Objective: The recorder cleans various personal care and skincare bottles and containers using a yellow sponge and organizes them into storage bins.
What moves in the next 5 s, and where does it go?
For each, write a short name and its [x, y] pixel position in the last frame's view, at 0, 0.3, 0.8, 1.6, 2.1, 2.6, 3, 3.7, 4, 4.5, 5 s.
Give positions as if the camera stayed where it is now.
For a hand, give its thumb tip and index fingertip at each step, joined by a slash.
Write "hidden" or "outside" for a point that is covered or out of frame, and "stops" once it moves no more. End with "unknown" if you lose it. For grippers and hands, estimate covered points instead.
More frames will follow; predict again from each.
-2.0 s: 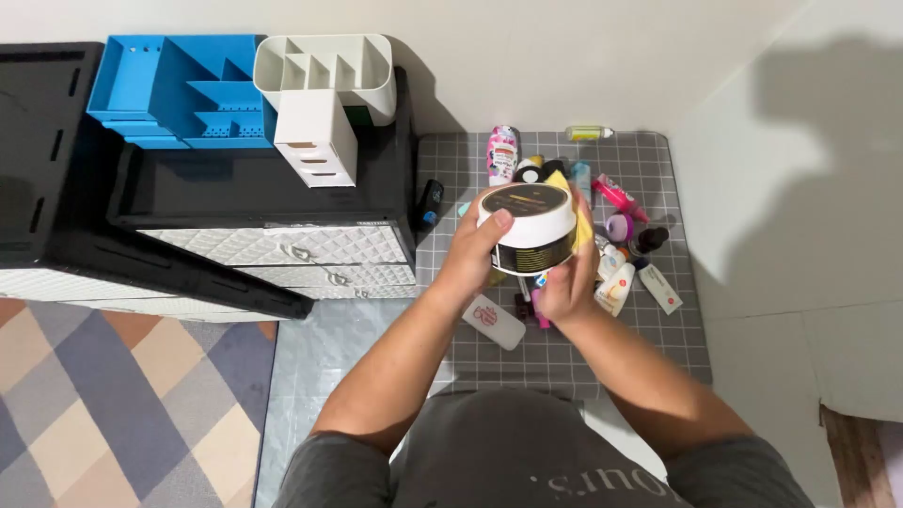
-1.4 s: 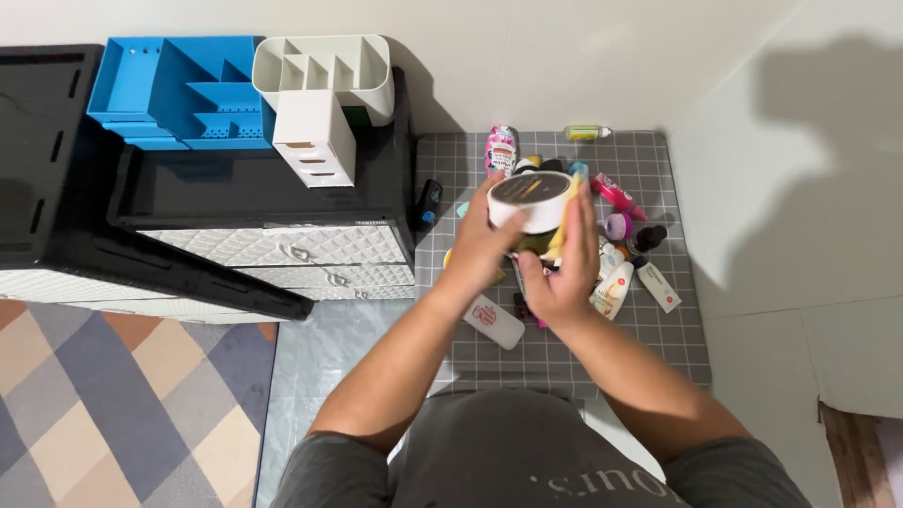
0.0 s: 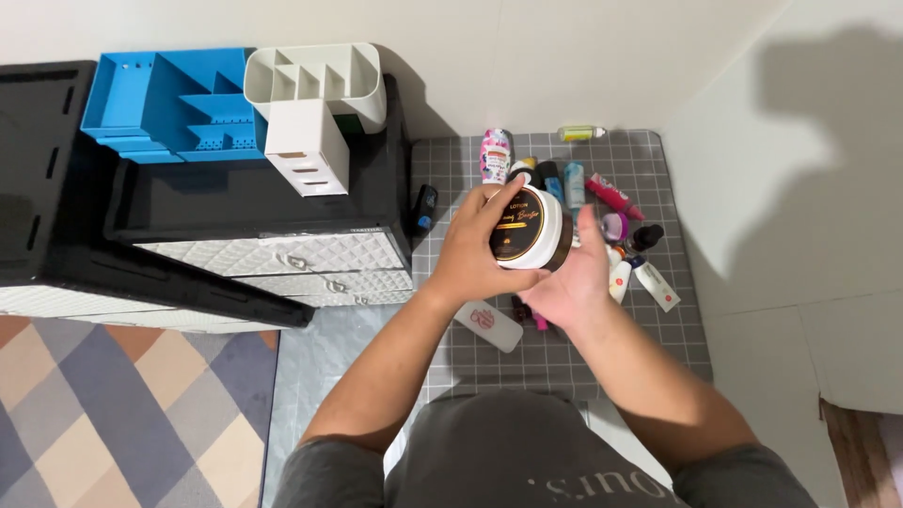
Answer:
black lotion jar with white-rimmed lid: [531, 230] [539, 241] [533, 205] [514, 222] [532, 219] [515, 229] [515, 253] [471, 271] [473, 283] [497, 268] [379, 250]
yellow sponge: [549, 254] [547, 256] [544, 260] [548, 203] [581, 215] [515, 228] [526, 246] [526, 303] [501, 276] stops
left hand: [539, 272]/[523, 176] [540, 288]/[539, 192] [549, 241]/[506, 162] [531, 246]/[505, 187] [545, 252]/[503, 190] [534, 261]/[501, 193] [530, 281]/[509, 220] [499, 289]/[469, 257] [503, 307]/[448, 260] [497, 306]/[449, 245] [371, 253]/[361, 222]
right hand: [593, 201]/[524, 194] [558, 211]/[525, 202] [576, 245]/[553, 207] [548, 237]/[547, 197] [587, 215]/[559, 193] [501, 285]/[513, 212] [512, 287]/[517, 234] [528, 298]/[527, 286] [530, 267]/[531, 264] [517, 261]/[507, 235] [371, 256]/[382, 189]

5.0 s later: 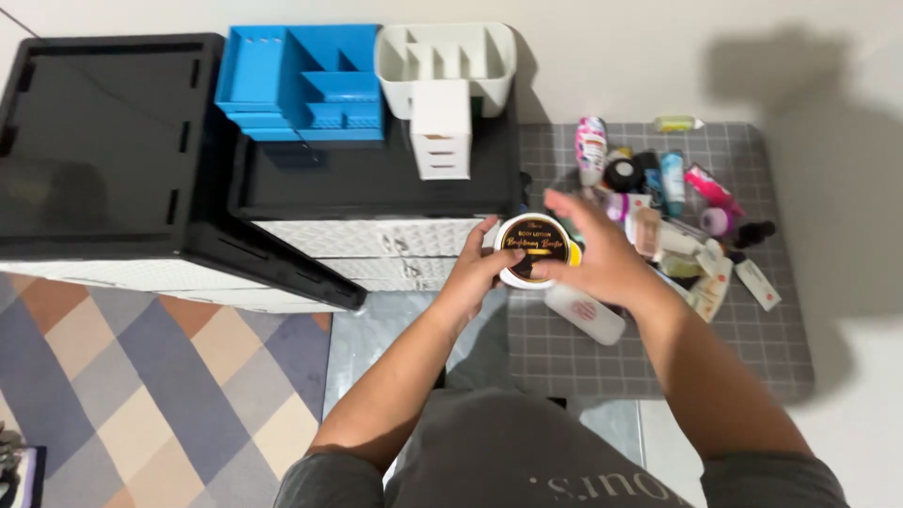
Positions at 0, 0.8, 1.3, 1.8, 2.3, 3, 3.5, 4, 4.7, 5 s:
black lotion jar with white-rimmed lid: [533, 251] [427, 225] [393, 190] [187, 100] [120, 94] [139, 43] [143, 48] [147, 49] [130, 36] [130, 36]
left hand: [518, 254]/[494, 218] [380, 198]/[418, 187] [392, 179]/[400, 164] [172, 114]/[167, 92] [111, 132]/[87, 101] [128, 152]/[98, 112] [135, 154]/[109, 119] [139, 154]/[118, 121] [137, 143]/[113, 108] [256, 153]/[241, 118]
right hand: [541, 261]/[556, 188] [417, 270]/[424, 175] [380, 236]/[370, 123] [205, 150]/[175, 34] [132, 135]/[97, 30] [143, 83]/outside [149, 88]/outside [156, 88]/outside [278, 69]/[295, 17] [430, 103]/[467, 58]

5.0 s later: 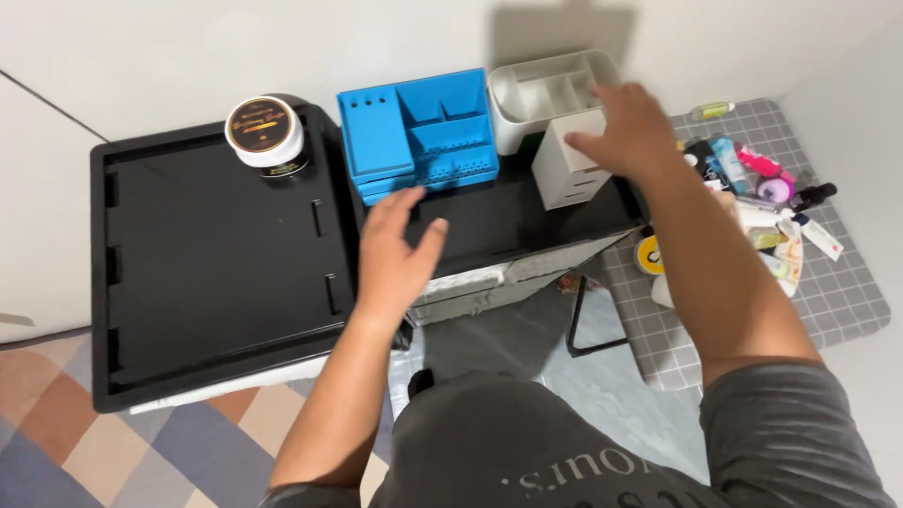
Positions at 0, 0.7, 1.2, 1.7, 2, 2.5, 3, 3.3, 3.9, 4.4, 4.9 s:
black lotion jar with white-rimmed lid: [268, 135] [268, 135] [268, 135] [268, 135] [268, 135] [271, 128] [304, 86] [356, 98] [374, 98] [364, 110] [313, 169]
small white three-drawer organizer: [570, 159] [566, 167] [482, 169] [311, 195] [267, 197] [226, 188] [255, 157] [280, 130] [290, 118] [289, 114] [259, 105]
left hand: [440, 222]/[420, 191] [573, 217]/[520, 147] [485, 198]/[445, 118] [317, 255]/[261, 150] [275, 256]/[248, 176] [244, 240]/[201, 173] [263, 212]/[229, 137] [287, 185]/[265, 113] [300, 170]/[254, 121] [304, 173]/[244, 116] [293, 209]/[229, 133]
right hand: [568, 141]/[594, 93] [569, 169]/[584, 102] [499, 163]/[503, 67] [331, 225]/[325, 125] [293, 205]/[289, 116] [274, 166]/[291, 78] [301, 116]/[356, 25] [352, 127]/[407, 43] [369, 127]/[423, 47] [361, 139]/[413, 54] [316, 207]/[350, 103]

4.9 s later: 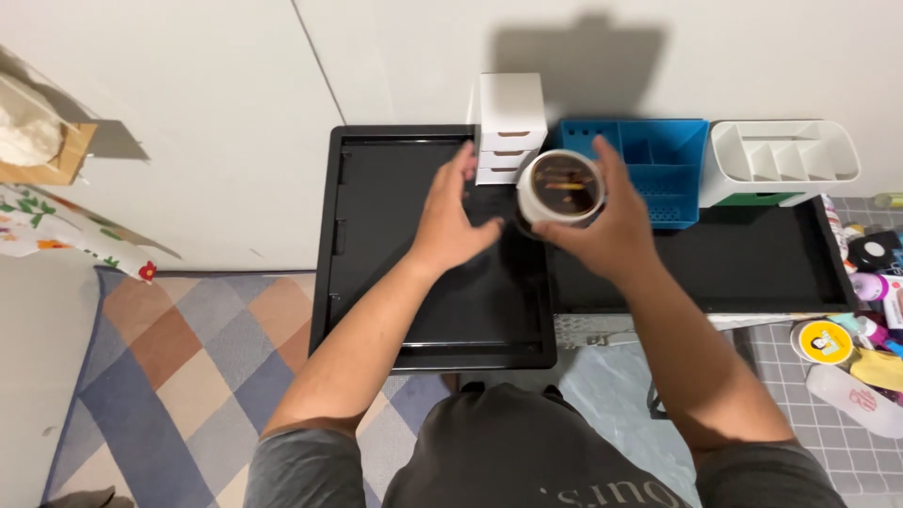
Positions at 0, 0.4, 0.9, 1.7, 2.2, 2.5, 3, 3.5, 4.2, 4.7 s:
black lotion jar with white-rimmed lid: [559, 193] [489, 218] [433, 179] [449, 145] [453, 141] [448, 142] [443, 139] [443, 139] hidden hidden
left hand: [498, 222]/[467, 141] [490, 249]/[468, 188] [445, 221]/[414, 158] [460, 185]/[419, 125] [460, 180]/[410, 113] [455, 181]/[401, 113] [619, 253]/[616, 196] [832, 376]/[861, 318] outside [897, 385]/[867, 356]
right hand: [539, 228]/[605, 138] [472, 256]/[516, 176] [493, 250]/[511, 200] [514, 247]/[520, 222] [520, 248]/[525, 225] [543, 258]/[547, 234] [663, 275]/[686, 233] [883, 364]/outside outside [896, 378]/[895, 370]

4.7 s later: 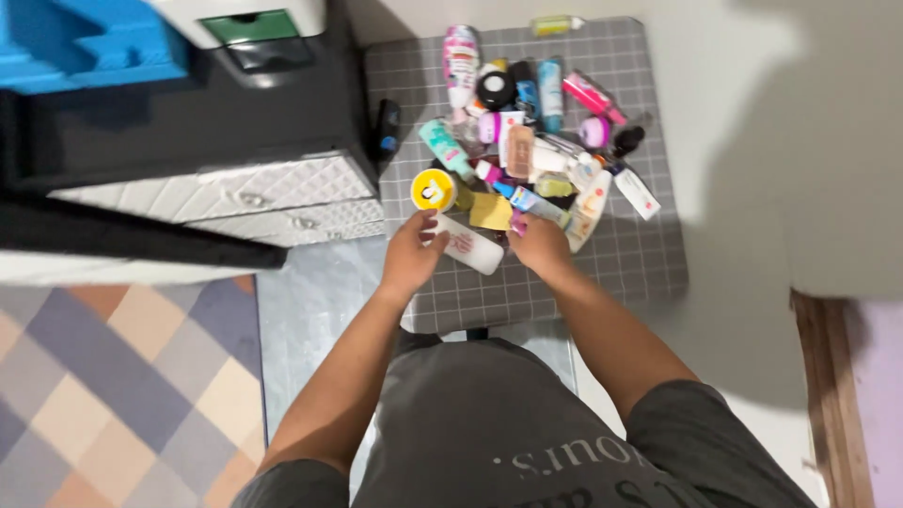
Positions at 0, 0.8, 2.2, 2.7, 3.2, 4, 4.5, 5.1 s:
yellow sponge: [490, 212] [496, 225] [526, 234] [527, 220] [530, 232] [532, 95] [565, 151] [565, 133]
pink and white floral Marina bottle: [460, 65] [460, 65] [460, 65] [460, 65] [460, 65] [460, 65] [479, 66] [498, 122]
left hand: [447, 235]/[436, 211] [460, 271]/[457, 264] [504, 200]/[538, 204] [521, 207]/[533, 202] [510, 228]/[512, 231] [479, 112]/[467, 107] [492, 91]/[466, 94] [483, 107]/[459, 68]
right hand: [507, 230]/[515, 222] [509, 217]/[510, 218] [538, 216]/[540, 203] [554, 196]/[561, 169] [550, 232]/[550, 237] [544, 89]/[537, 86] [580, 146]/[573, 143] [577, 136]/[569, 119]

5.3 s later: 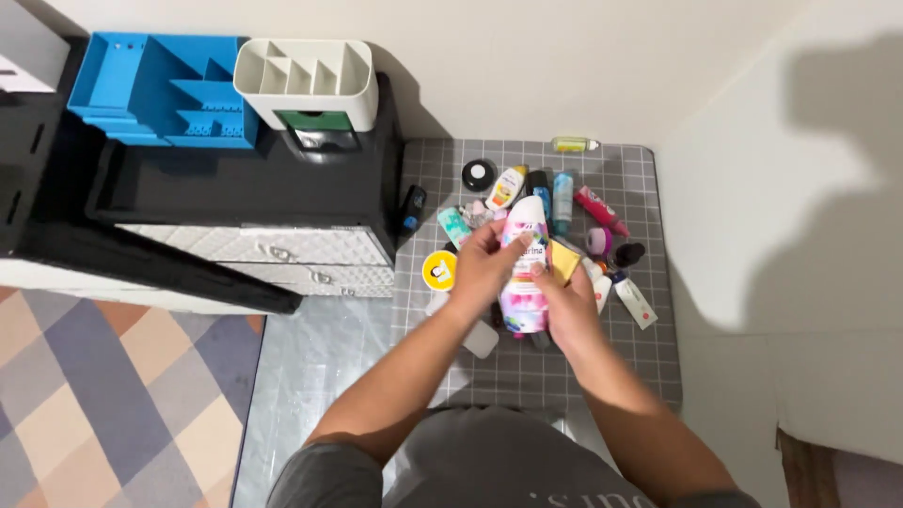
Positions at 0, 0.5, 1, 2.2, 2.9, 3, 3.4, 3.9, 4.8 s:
yellow sponge: [564, 261] [605, 258] [539, 277] [578, 242] [557, 251] [545, 242] [513, 294] [538, 304] [549, 259]
pink and white floral Marina bottle: [525, 264] [521, 271] [521, 313] [548, 247] [534, 274] [525, 287] [510, 233] [520, 221] [532, 259]
left hand: [527, 238]/[524, 224] [515, 277]/[531, 267] [489, 271]/[533, 268] [551, 302]/[529, 267] [540, 291]/[546, 259] [510, 248]/[543, 251] [494, 238]/[530, 243] [537, 266]/[515, 245] [520, 259]/[549, 250]
right hand: [541, 263]/[543, 246] [614, 267]/[605, 252] [530, 364]/[524, 284] [580, 252]/[582, 215] [528, 318]/[538, 241] [507, 337]/[517, 252] [511, 330]/[503, 297] [546, 285]/[532, 272] [539, 338]/[554, 250]

